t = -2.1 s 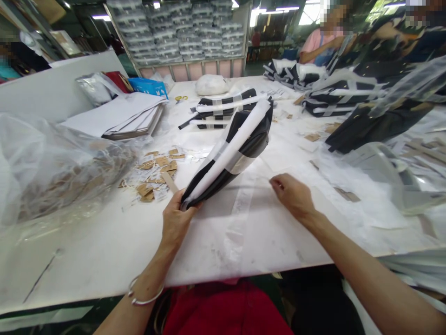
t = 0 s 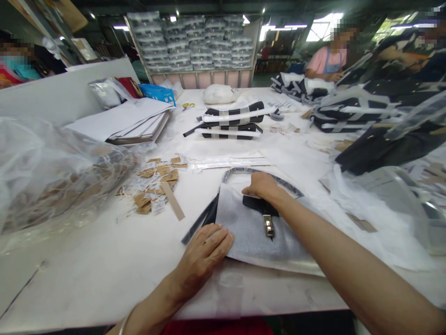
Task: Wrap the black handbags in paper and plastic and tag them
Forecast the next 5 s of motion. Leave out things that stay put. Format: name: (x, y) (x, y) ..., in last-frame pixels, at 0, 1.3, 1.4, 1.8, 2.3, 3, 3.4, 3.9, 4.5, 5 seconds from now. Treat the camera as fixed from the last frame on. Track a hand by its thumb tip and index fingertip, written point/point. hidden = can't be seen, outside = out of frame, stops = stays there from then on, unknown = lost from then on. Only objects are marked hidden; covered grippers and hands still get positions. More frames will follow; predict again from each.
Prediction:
black handbag in white wrapping paper: (265, 228) (275, 234) (276, 233) (278, 233) (279, 228) (279, 233) (274, 232) (271, 236) (275, 240) (274, 241)
translucent wrapping strip: (242, 186) (228, 205) (229, 206) (233, 213) (235, 215) (234, 219) (235, 223) (233, 231) (233, 244) (233, 236)
left hand: (219, 249)/(233, 238) (219, 248)/(232, 238) (219, 247)/(231, 238) (216, 247)/(226, 231) (218, 249)/(230, 237) (216, 254)/(232, 245) (222, 256)/(230, 253) (228, 258)/(229, 255) (233, 259)/(233, 257) (229, 274)/(227, 268)
right hand: (244, 192)/(251, 187) (226, 219)/(219, 221) (229, 226)/(220, 228) (233, 244)/(222, 245) (234, 238)/(231, 240) (236, 228)/(232, 217) (234, 230)/(232, 216) (253, 320)/(230, 304) (232, 334)/(209, 334) (243, 250)/(237, 253)

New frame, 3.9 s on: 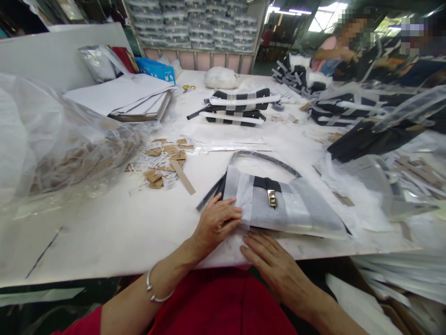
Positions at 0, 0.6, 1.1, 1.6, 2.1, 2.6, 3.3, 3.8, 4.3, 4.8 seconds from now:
translucent wrapping strip: (244, 200) (243, 212) (245, 202) (244, 199) (244, 197) (246, 195) (252, 193) (252, 194) (245, 196) (238, 195)
left hand: (240, 220)/(241, 218) (243, 222)/(243, 220) (241, 232)/(240, 227) (239, 210)/(238, 218) (244, 213)/(245, 213) (248, 226)/(253, 215) (248, 227)/(256, 214) (249, 226)/(258, 213) (243, 226)/(251, 213) (244, 227)/(249, 214)
right hand: (260, 264)/(242, 253) (246, 269)/(230, 269) (255, 213)/(248, 216) (246, 197)/(247, 203) (246, 198)/(248, 201) (290, 180)/(289, 180) (415, 189)/(408, 197) (435, 212)/(444, 220) (353, 197)/(360, 202) (244, 200)/(245, 190)

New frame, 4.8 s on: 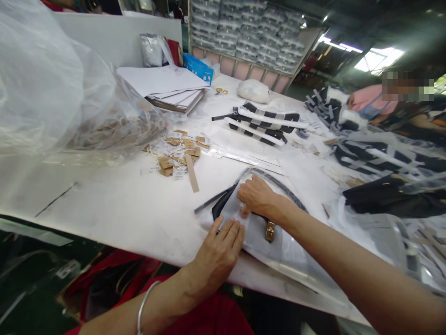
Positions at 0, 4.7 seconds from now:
black handbag in white wrapping paper: (272, 234) (280, 241)
translucent wrapping strip: (238, 208) (252, 208)
left hand: (236, 243)/(245, 232) (286, 248)/(293, 232)
right hand: (243, 215)/(247, 206) outside

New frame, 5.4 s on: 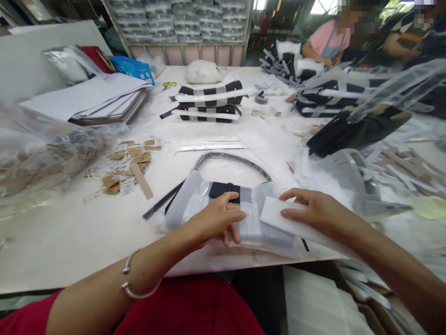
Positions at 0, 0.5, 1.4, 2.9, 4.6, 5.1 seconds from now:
white foam sheet: (307, 226) (301, 219) (284, 221) (267, 219) (238, 218) (239, 221)
left hand: (246, 216)/(239, 195) (243, 211)/(247, 210) (240, 211)/(247, 205) (236, 215)/(236, 200) (206, 202)/(204, 188) (202, 203)/(203, 194)
right hand: (286, 212)/(282, 202) (274, 206)/(272, 199) (263, 213)/(258, 201) (262, 214)/(255, 202) (256, 214)/(254, 207) (259, 214)/(263, 213)

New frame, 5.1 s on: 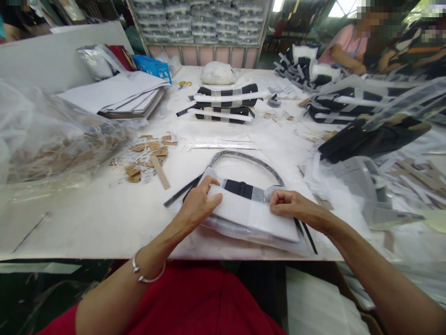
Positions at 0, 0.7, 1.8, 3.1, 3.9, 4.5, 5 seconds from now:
black handbag in white wrapping paper: (242, 210) (226, 208) (241, 211) (242, 214) (240, 213) (236, 214) (233, 214)
translucent wrapping strip: (217, 186) (205, 187) (214, 186) (212, 204) (209, 212) (197, 213) (188, 212)
white foam sheet: (251, 214) (226, 215) (254, 218) (257, 223) (250, 223) (234, 217) (229, 218)
left hand: (217, 195)/(218, 187) (211, 187)/(213, 184) (223, 208)/(217, 199) (207, 189)/(206, 196) (210, 201)/(217, 195) (206, 206)/(212, 196) (202, 206)/(208, 198)
right hand: (270, 209)/(274, 209) (230, 194)/(228, 188) (236, 186)/(245, 183) (232, 195)/(232, 196) (231, 202)/(227, 199) (249, 199)/(246, 200) (259, 204)/(257, 205)

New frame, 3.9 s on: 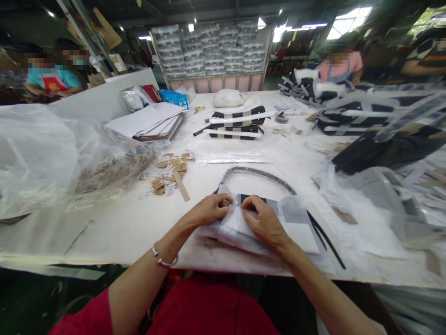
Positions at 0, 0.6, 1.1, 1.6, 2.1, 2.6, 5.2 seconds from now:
black handbag in white wrapping paper: (258, 223) (254, 223) (251, 223) (252, 225) (248, 223) (248, 223) hidden
translucent wrapping strip: (232, 216) (224, 215) (217, 213) (207, 216) (207, 216) (207, 216) hidden
white foam sheet: (268, 231) (253, 224) (249, 225) (248, 227) (243, 233) (243, 233) hidden
left hand: (229, 211)/(235, 206) (225, 216)/(230, 207) (222, 216)/(227, 209) (221, 203)/(221, 213) (253, 249)/(250, 212) (242, 254)/(238, 213) unknown
right hand: (249, 212)/(244, 209) (266, 208)/(262, 210) (276, 214)/(274, 216) (282, 215)/(284, 226) (261, 249)/(261, 216) (255, 256)/(256, 219) unknown

